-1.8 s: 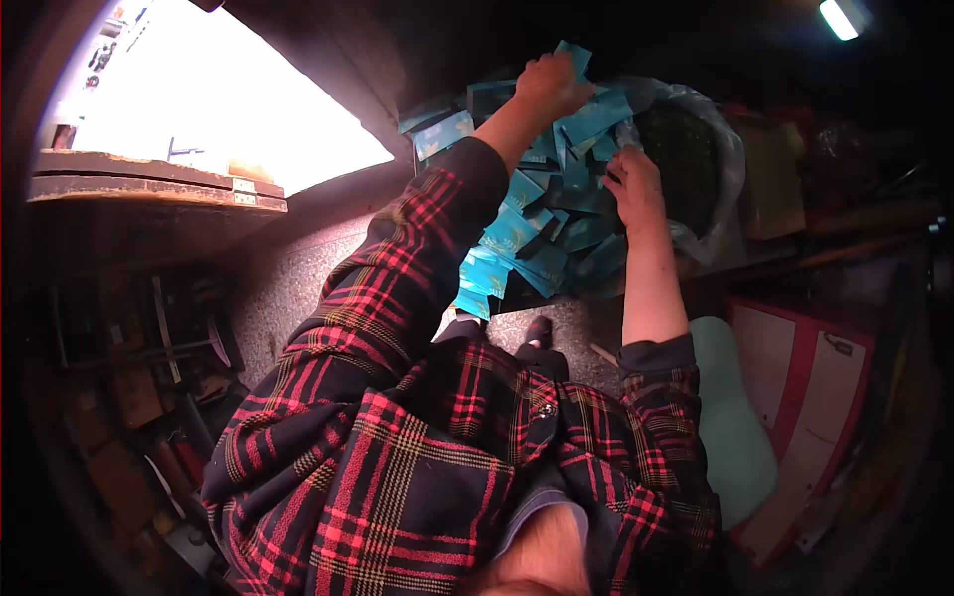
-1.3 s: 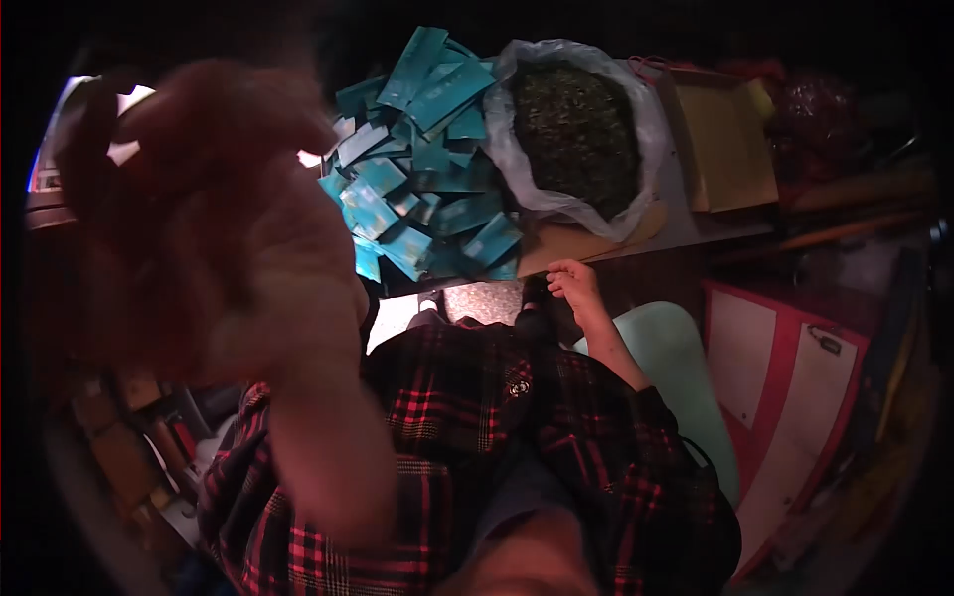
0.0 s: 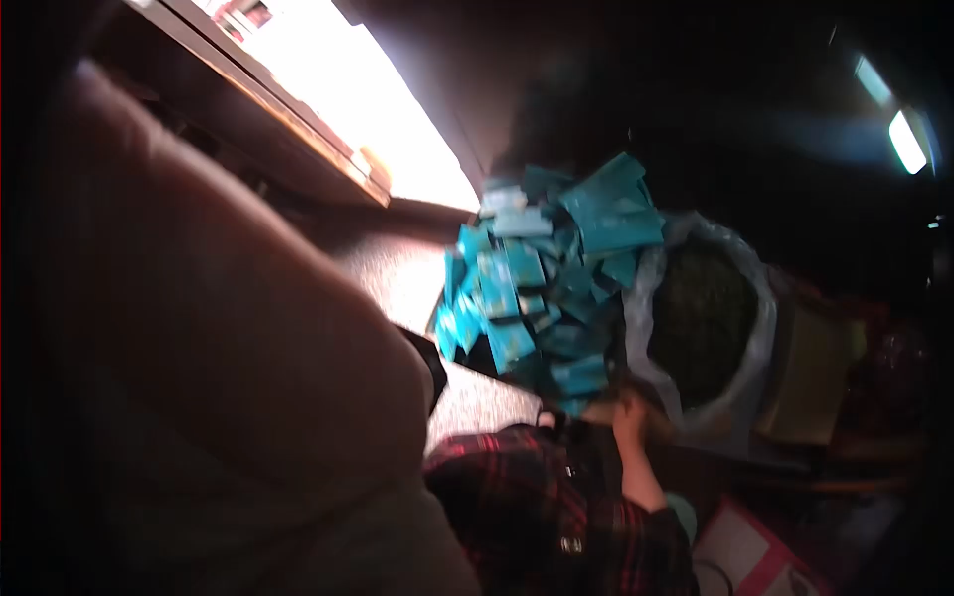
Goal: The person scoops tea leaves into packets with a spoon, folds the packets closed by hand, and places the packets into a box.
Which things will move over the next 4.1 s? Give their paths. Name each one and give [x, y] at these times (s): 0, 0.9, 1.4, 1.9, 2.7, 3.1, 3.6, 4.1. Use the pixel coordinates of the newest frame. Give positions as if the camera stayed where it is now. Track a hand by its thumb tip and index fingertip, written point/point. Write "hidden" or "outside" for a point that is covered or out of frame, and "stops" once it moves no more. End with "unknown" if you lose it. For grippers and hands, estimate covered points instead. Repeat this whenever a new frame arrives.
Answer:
small translucent spoon: hidden [611, 371] [608, 378] [728, 339] [727, 348] [731, 337] [732, 318] [736, 321]
teal tea packet: [620, 226] [620, 226] [620, 226] [650, 225] [663, 271] [685, 318] [695, 316] [682, 310]
left hand: [180, 357]/[143, 273] [266, 350]/[244, 319] [302, 260]/[273, 215] [633, 246]/[639, 205] [659, 304]/[650, 252] [683, 344]/[681, 295] [693, 344]/[685, 305] [681, 343]/[671, 299]
right hand: [617, 402]/[621, 394] [615, 389]/[620, 388] [619, 401]/[617, 388] [740, 359]/[736, 345] [740, 360]/[738, 355] [746, 343]/[740, 342] [742, 320]/[739, 313] [745, 322]/[745, 320]

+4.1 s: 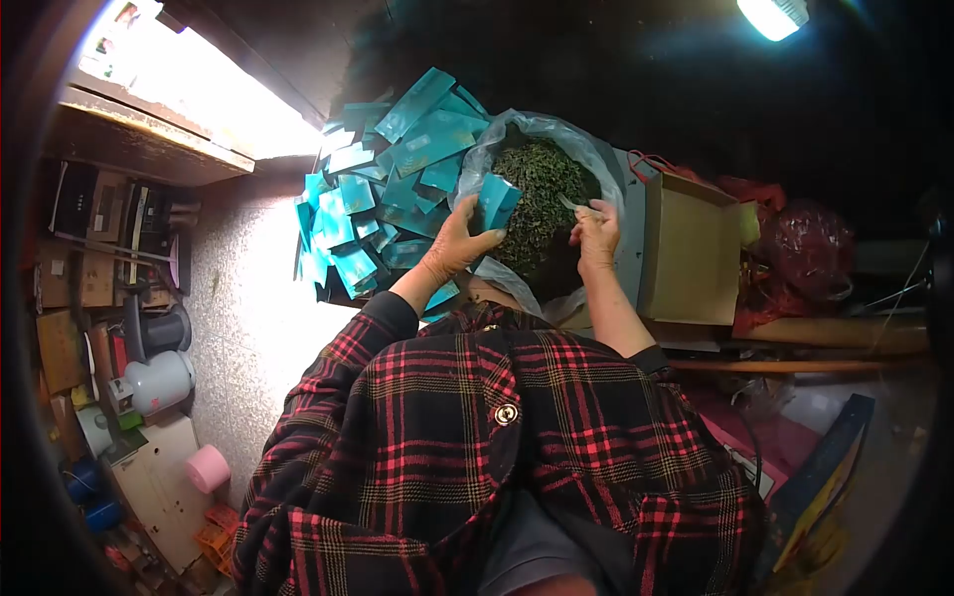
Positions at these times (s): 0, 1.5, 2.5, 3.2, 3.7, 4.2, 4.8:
small translucent spoon: [574, 206] [572, 200] [589, 213] [577, 203] [574, 191] [570, 188] [557, 187]
teal tea packet: [496, 203] [504, 200] [523, 219] [513, 209] [508, 208] [518, 205] [517, 202]
left hand: [502, 235]/[490, 195] [508, 231]/[495, 180] [509, 245]/[516, 199] [509, 235]/[501, 191] [501, 238]/[492, 191] [509, 236]/[498, 189] [514, 230]/[501, 186]
right hand: [582, 206]/[586, 203] [582, 196]/[589, 181] [530, 202]/[529, 201] [579, 201]/[583, 197] [590, 186]/[586, 183] [597, 184]/[592, 182] [577, 198]/[574, 192]

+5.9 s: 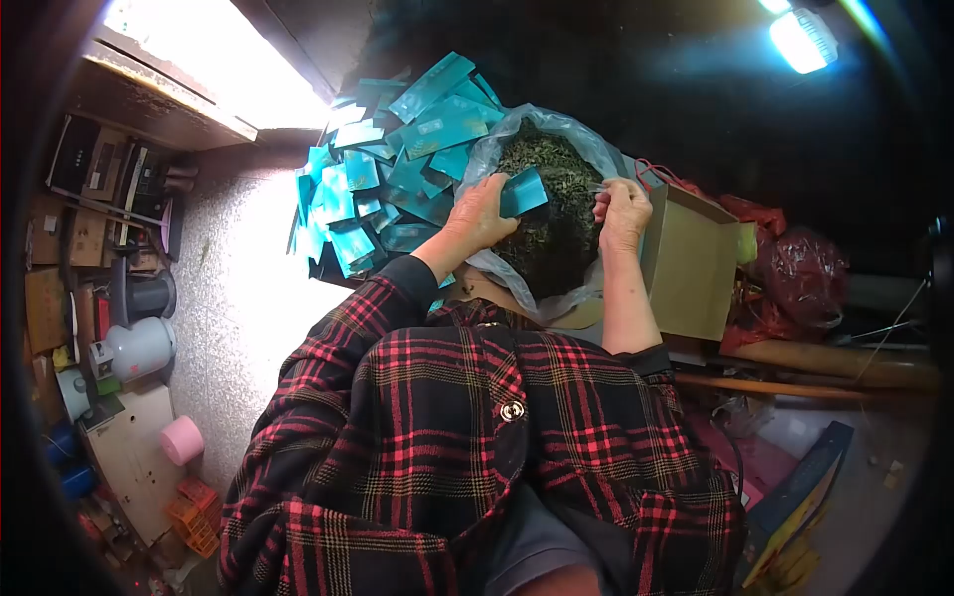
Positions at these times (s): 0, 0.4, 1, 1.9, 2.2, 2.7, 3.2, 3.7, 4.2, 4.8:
small translucent spoon: [593, 189] [581, 189] [570, 177] [596, 182] [576, 189] [591, 177] [582, 194] [590, 184] [550, 176] [571, 197]
teal tea packet: [520, 194] [530, 196] [538, 191] [532, 193] [540, 195] [532, 192] [529, 191] [535, 194] [535, 189] [526, 191]
left hand: [515, 220]/[503, 177] [518, 224]/[511, 180] [534, 218]/[526, 173] [522, 223]/[513, 181] [527, 224]/[521, 180] [524, 223]/[515, 179] [520, 223]/[511, 179] [525, 223]/[518, 178] [534, 215]/[526, 172] [523, 220]/[514, 175]
right hand: [614, 183]/[606, 183] [599, 180]/[593, 180] [593, 194]/[589, 188] [622, 179]/[612, 177] [594, 182]/[587, 183] [613, 186]/[609, 181] [599, 190]/[589, 186] [617, 182]/[604, 178] [563, 192]/[557, 187] [593, 194]/[584, 193]

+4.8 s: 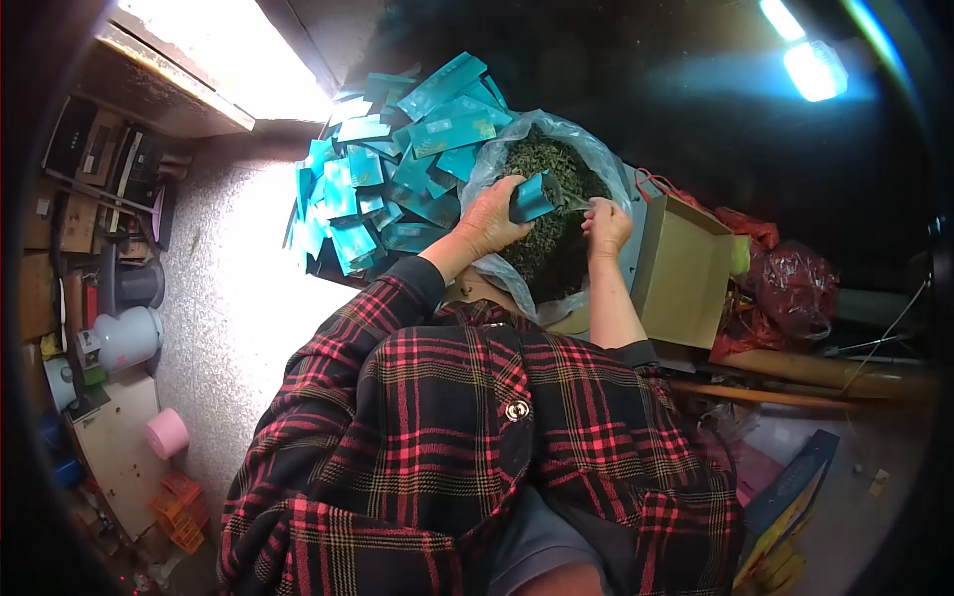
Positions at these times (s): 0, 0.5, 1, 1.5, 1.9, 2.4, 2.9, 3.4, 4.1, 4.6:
small translucent spoon: [575, 204] [585, 188] [564, 184] [571, 217] [574, 226] [568, 226] [569, 228] [607, 221] [624, 219] [615, 214]
teal tea packet: [534, 197] [539, 198] [540, 195] [538, 185] [567, 186] [576, 189] [599, 211] [736, 262] [735, 229] [727, 225]
left hand: [529, 225]/[523, 180] [536, 225]/[531, 180] [540, 221]/[536, 175] [545, 223]/[536, 168] [561, 223]/[552, 163] [542, 215]/[553, 208] [570, 238]/[569, 238] [631, 265]/[632, 261] [643, 265]/[640, 260] [638, 260]/[637, 254]
right hand: [597, 202]/[588, 200] [620, 191]/[610, 185] [580, 197]/[579, 191] [593, 231]/[601, 216] [587, 204]/[596, 193] [609, 209]/[615, 205] [618, 236]/[623, 233] [736, 275]/[738, 276] [727, 229]/[727, 231] [727, 231]/[737, 225]

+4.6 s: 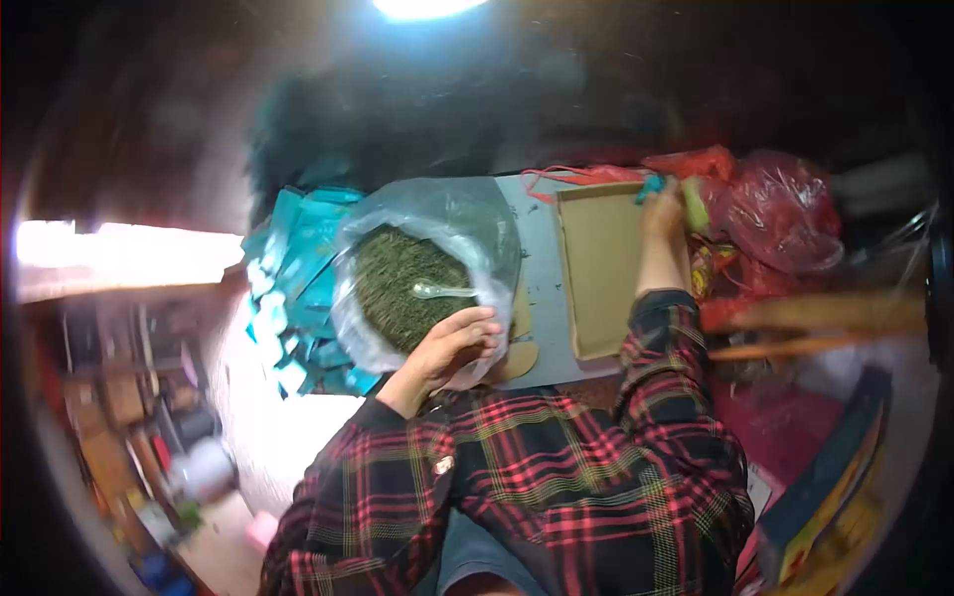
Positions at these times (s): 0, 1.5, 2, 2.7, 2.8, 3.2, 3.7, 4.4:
small translucent spoon: [438, 291] [428, 297] [439, 276] [437, 274] [432, 281] [412, 302] [436, 281] [430, 285]
teal tea packet: [650, 186] [617, 221] stops
teal tea packet: [309, 264] [325, 290] [352, 318] [337, 340] [339, 339] [342, 336] [357, 320] [390, 296]
left hand: [480, 329]/[492, 312] [332, 326]/[299, 292] [358, 354]/[332, 317] [345, 368]/[317, 337] [344, 367]/[317, 336] [346, 365]/[319, 335] [358, 351]/[332, 322] [380, 326]/[363, 295]
right hand: [656, 190]/[667, 177] [457, 320]/[459, 307] [457, 271]/[457, 267] [450, 249]/[456, 245] [444, 259]/[448, 253] [419, 294]/[423, 290] [437, 271]/[438, 273] [443, 277]/[435, 277]

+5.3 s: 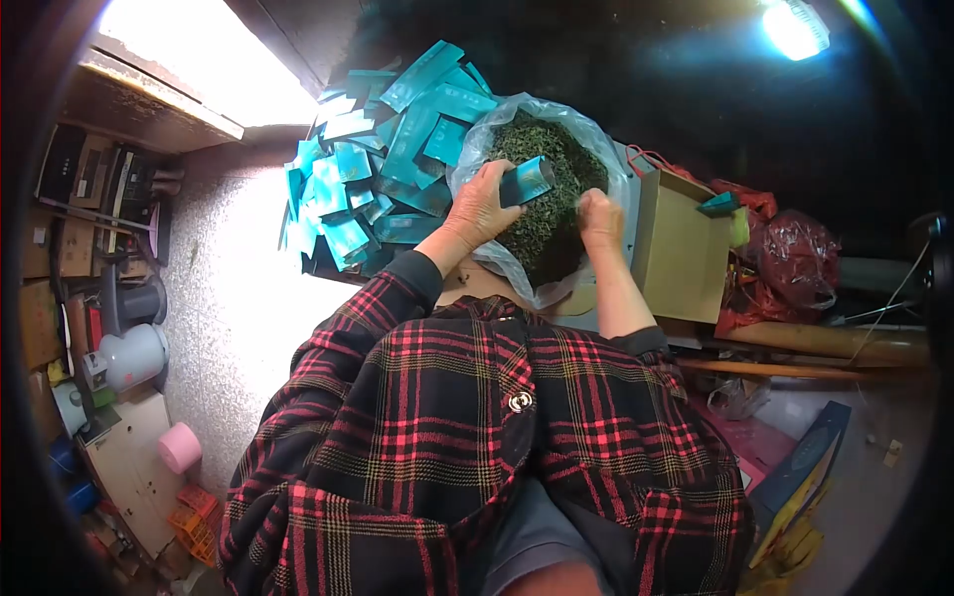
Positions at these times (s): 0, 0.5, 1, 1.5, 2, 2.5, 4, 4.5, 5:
small translucent spoon: [574, 209] [592, 176] [573, 172] [587, 158] [566, 186] [584, 165] [563, 197] [544, 199] [563, 208]
teal tea packet: [525, 182] [524, 183] [545, 177] [534, 176] [521, 179] [533, 178] [530, 170] [537, 165] [552, 159]
left hand: [520, 209]/[510, 168] [519, 208]/[510, 168] [537, 202]/[530, 163] [534, 201]/[524, 161] [520, 206]/[508, 164] [528, 204]/[517, 164] [539, 196]/[522, 147] [543, 194]/[532, 146] [522, 163]/[526, 173]
right hand: [591, 197]/[591, 195] [609, 175]/[602, 172] [589, 170]/[582, 168] [616, 174]/[613, 166] [579, 180]/[570, 180] [612, 169]/[600, 166] [588, 194]/[588, 184] [548, 180]/[551, 171] [579, 174]/[583, 171]

